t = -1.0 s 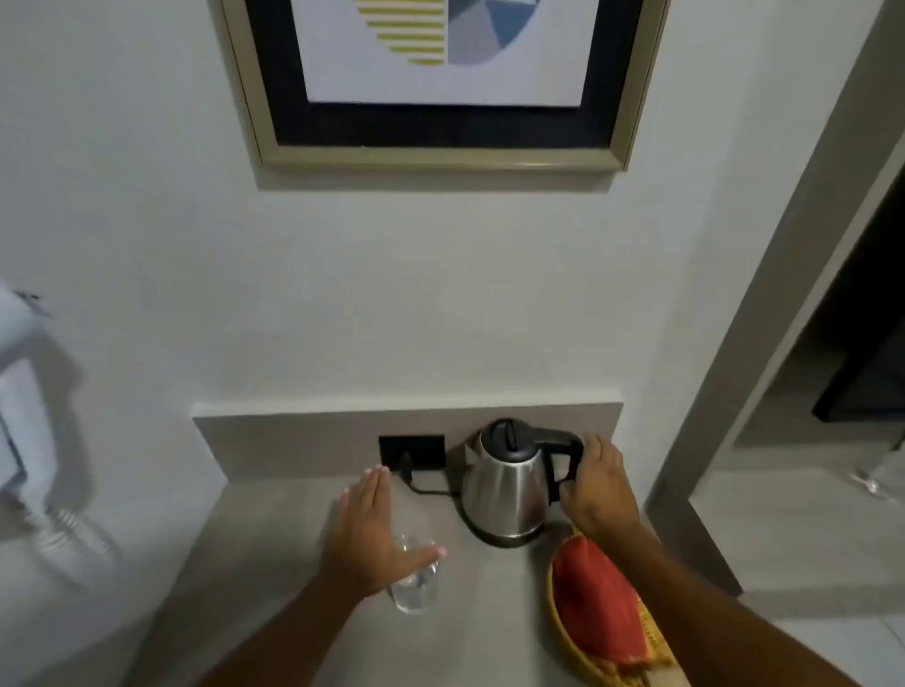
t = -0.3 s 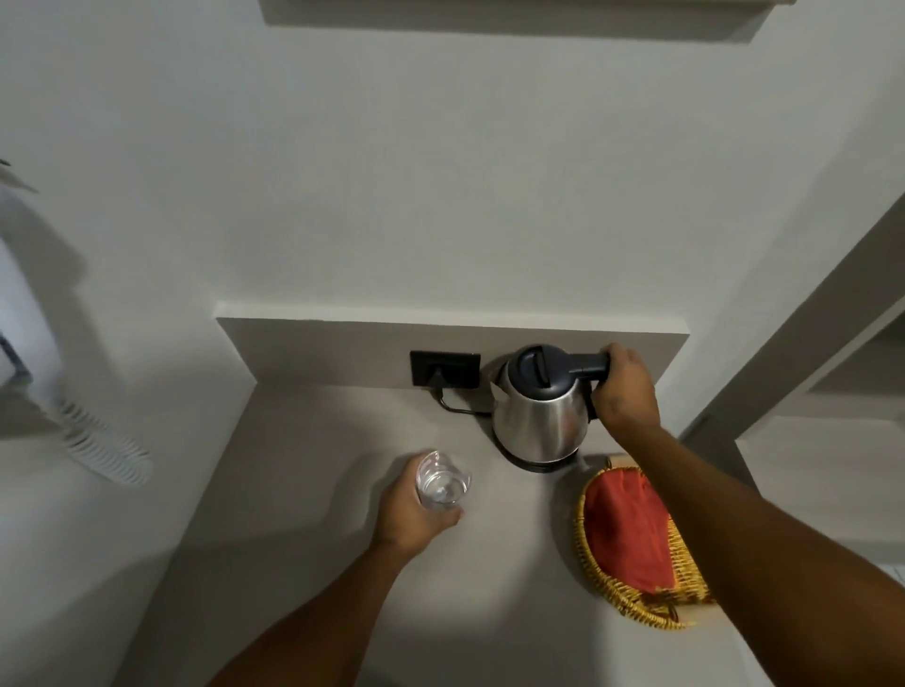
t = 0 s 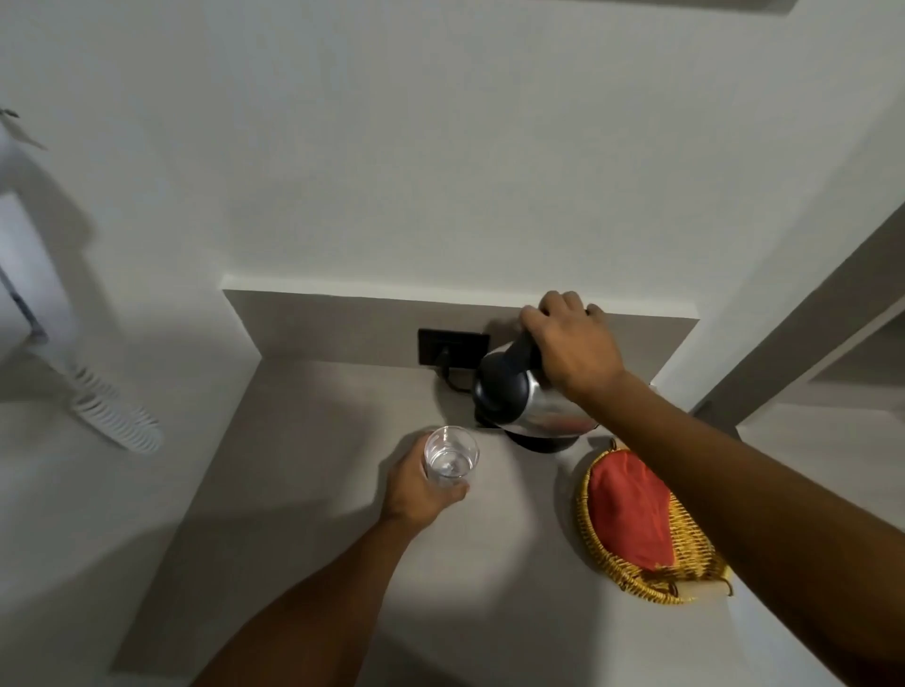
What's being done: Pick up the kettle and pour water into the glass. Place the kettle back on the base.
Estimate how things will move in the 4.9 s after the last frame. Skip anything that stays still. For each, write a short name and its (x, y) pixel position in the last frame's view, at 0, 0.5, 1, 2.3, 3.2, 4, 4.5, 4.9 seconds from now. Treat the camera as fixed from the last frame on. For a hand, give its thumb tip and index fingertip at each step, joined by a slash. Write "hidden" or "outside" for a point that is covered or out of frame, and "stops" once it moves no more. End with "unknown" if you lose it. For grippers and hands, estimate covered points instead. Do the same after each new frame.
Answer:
stainless steel electric kettle: (537, 395) (515, 385) (519, 386) (532, 387) (528, 382) (534, 413) (556, 387) (554, 385)
right hand: (543, 357)/(535, 330) (485, 367)/(472, 349) (471, 363)/(468, 357) (482, 362)/(478, 352) (468, 358)/(464, 351) (527, 369)/(523, 352) (620, 365)/(609, 345) (623, 371)/(612, 351)

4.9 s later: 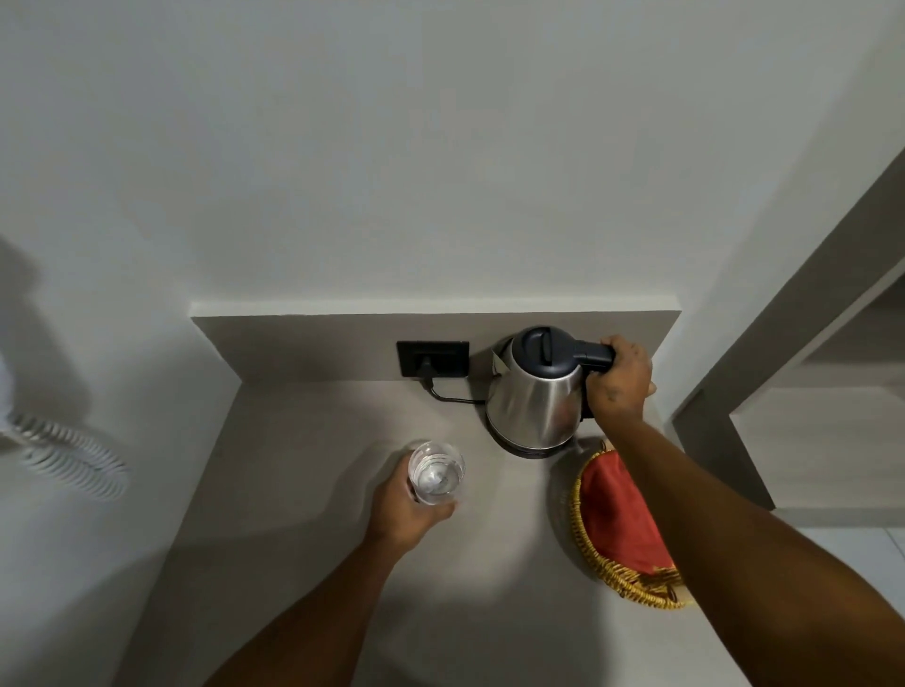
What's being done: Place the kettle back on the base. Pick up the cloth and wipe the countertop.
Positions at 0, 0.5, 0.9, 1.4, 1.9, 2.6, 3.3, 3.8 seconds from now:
clear drinking glass: (434, 473) (436, 476) (437, 474) (439, 469) (349, 447) (398, 475) (429, 479) (431, 483)
red cloth: (621, 516) (621, 516) (615, 482) (493, 497) (438, 459) (494, 482) (566, 473) (620, 492)
left hand: (458, 514)/(439, 456) (453, 519)/(424, 456) (450, 515)/(406, 457) (469, 496)/(439, 446) (381, 472)/(354, 428) (429, 505)/(396, 458) (461, 509)/(428, 458) (452, 529)/(426, 466)
right hand: (607, 371)/(594, 351) (603, 454)/(640, 429) (594, 497)/(614, 470) (477, 521)/(500, 479) (414, 475)/(422, 446) (467, 494)/(481, 466) (553, 486)/(579, 465) (590, 488)/(617, 469)

